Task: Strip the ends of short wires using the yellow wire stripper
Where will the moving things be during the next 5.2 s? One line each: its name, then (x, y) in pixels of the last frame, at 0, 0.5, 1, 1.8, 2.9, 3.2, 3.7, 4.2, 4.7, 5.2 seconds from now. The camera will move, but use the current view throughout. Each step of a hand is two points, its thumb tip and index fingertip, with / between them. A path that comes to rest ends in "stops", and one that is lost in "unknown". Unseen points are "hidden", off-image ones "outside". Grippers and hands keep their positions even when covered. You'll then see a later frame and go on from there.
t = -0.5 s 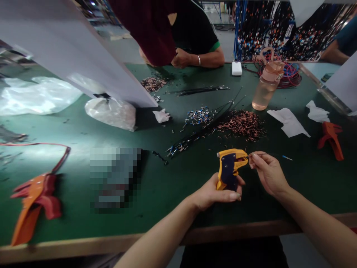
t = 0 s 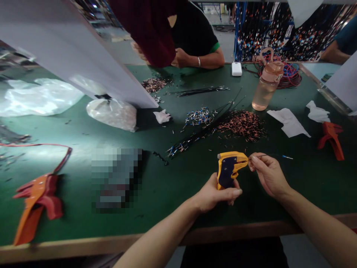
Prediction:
yellow and navy wire stripper: (228, 170) (215, 158) (210, 156) (224, 162) (218, 159) (211, 156) (218, 160) (224, 163) (226, 164) (226, 166)
short black wire with blue and white tip: (269, 155) (279, 159) (250, 189) (236, 196) (230, 186) (232, 177) (267, 177) (274, 178) (263, 186) (265, 187)
left hand: (245, 193)/(237, 196) (229, 178)/(234, 170) (220, 174)/(233, 166) (230, 184)/(240, 177) (230, 178)/(234, 168) (227, 173)/(229, 161) (233, 184)/(237, 166) (234, 190)/(241, 170) (241, 192)/(242, 185) (243, 190)/(239, 189)
right hand: (250, 158)/(248, 161) (251, 154)/(249, 159) (245, 161)/(239, 161) (239, 166)/(242, 171) (261, 142)/(258, 139) (237, 174)/(232, 159) (244, 167)/(241, 170) (250, 164)/(247, 170) (242, 172)/(239, 177) (242, 172)/(238, 178)

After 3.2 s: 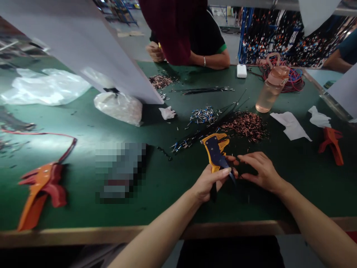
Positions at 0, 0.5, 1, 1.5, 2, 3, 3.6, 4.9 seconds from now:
yellow and navy wire stripper: (216, 153) (222, 158) (227, 161) (230, 162) (230, 164) (232, 166) (232, 168) (217, 154)
short black wire with blue and white tip: (235, 175) (269, 176) (276, 177) (266, 184) (267, 185) (277, 161) (271, 160) (264, 175)
left hand: (231, 171)/(232, 159) (237, 181)/(240, 165) (238, 187)/(243, 169) (244, 189)/(244, 183) (246, 187)/(241, 187) (240, 194)/(245, 180) (242, 196)/(245, 185) (230, 172)/(236, 158)
right hand: (239, 173)/(235, 158) (247, 166)/(243, 168) (253, 163)/(250, 169) (246, 170)/(242, 175) (245, 170)/(242, 176) (256, 154)/(253, 158) (253, 156)/(251, 163) (247, 162)/(245, 162)

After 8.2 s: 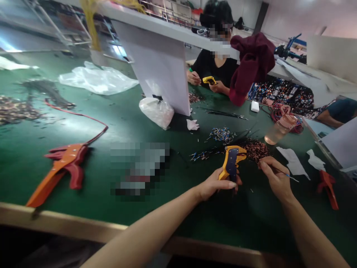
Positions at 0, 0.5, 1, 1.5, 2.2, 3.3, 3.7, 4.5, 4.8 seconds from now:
yellow and navy wire stripper: (231, 163) (233, 164) (233, 166) (233, 167) (224, 156) (229, 161) (224, 157) (234, 166) (239, 173)
short black wire with blue and white tip: (279, 171) (268, 164) (264, 163) (265, 162) (259, 173) (237, 193) (237, 179) (265, 187) (268, 186)
left hand: (237, 187)/(238, 174) (235, 188)/(238, 178) (236, 189)/(239, 181) (239, 188)/(236, 185) (232, 176)/(239, 168) (235, 182)/(237, 177) (232, 176)/(235, 168) (238, 191)/(244, 179) (242, 197)/(248, 188)
right hand: (262, 163)/(260, 168) (251, 160)/(252, 166) (248, 159)/(248, 165) (249, 160)/(250, 166) (245, 164)/(242, 171) (244, 162)/(244, 169) (254, 156)/(255, 150) (252, 180)/(251, 184) (254, 180)/(253, 186)

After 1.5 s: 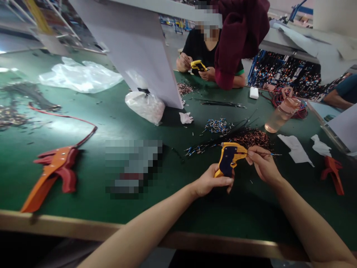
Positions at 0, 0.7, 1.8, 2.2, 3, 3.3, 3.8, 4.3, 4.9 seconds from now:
yellow and navy wire stripper: (228, 160) (218, 150) (224, 154) (219, 150) (229, 160) (236, 166) (238, 169) (236, 171) (227, 160)
short black wire with blue and white tip: (263, 153) (258, 165) (233, 188) (233, 172) (264, 179) (267, 178) (264, 182) (264, 184) (262, 171)
left hand: (235, 182)/(232, 178) (227, 170)/(235, 161) (230, 177)/(233, 170) (227, 170)/(231, 161) (233, 186)/(241, 172) (238, 192)/(245, 181) (244, 195)/(242, 189) (247, 192)/(234, 191) (235, 185)/(241, 173)
right hand: (246, 152)/(247, 158) (241, 156)/(239, 163) (241, 154)/(242, 161) (253, 146)/(254, 140) (250, 172)/(249, 177) (252, 173)/(251, 178) (249, 176)/(247, 184) (249, 177)/(248, 186) (247, 170)/(249, 174)

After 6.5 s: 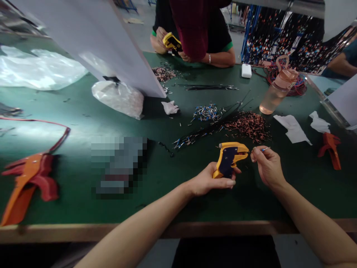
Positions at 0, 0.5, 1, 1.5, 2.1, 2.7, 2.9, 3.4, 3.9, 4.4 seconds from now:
yellow and navy wire stripper: (228, 159) (227, 157) (219, 149) (220, 152) (220, 153) (216, 147) (218, 149) (219, 148) (225, 154) (224, 155)
short black wire with blue and white tip: (259, 150) (262, 151) (253, 157) (240, 175) (225, 180) (230, 167) (230, 166) (248, 163) (250, 163) (248, 167)
left hand: (236, 186)/(239, 175) (241, 179)/(231, 182) (227, 173)/(236, 157) (227, 179)/(237, 167) (229, 177)/(231, 169) (226, 170)/(233, 155) (227, 172)/(235, 155) (227, 172)/(234, 155) (232, 182)/(238, 168) (236, 178)/(234, 171)
right hand: (251, 149)/(252, 156) (252, 150)/(253, 156) (244, 155)/(245, 162) (240, 156)/(234, 158) (252, 146)/(251, 152) (237, 165)/(231, 160) (235, 166)/(227, 165) (242, 161)/(238, 162) (244, 163)/(240, 165) (240, 166)/(235, 169)

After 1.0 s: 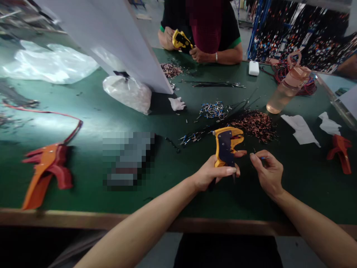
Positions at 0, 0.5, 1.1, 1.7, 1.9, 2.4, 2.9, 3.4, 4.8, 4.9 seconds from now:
yellow and navy wire stripper: (225, 147) (227, 150) (226, 151) (223, 145) (225, 147) (225, 146) (232, 152) (230, 154) (220, 142) (221, 140)
short black wire with blue and white tip: (259, 156) (246, 174) (231, 179) (236, 166) (236, 165) (254, 162) (257, 163) (255, 167) (243, 177) (241, 177)
left hand: (234, 171)/(242, 156) (234, 178)/(243, 166) (236, 176)/(237, 167) (233, 169)/(239, 153) (234, 170)/(241, 154) (233, 171)/(240, 154) (239, 180)/(244, 167) (242, 177)/(240, 170) (228, 166)/(239, 152) (227, 157)/(238, 151)
right hand: (250, 155)/(251, 161) (246, 155)/(240, 156) (259, 146)/(257, 152) (243, 164)/(237, 159) (240, 165)/(233, 163) (249, 161)/(244, 161) (250, 163)/(247, 165) (247, 165)/(242, 168) (233, 183)/(231, 186) (231, 183)/(229, 186)

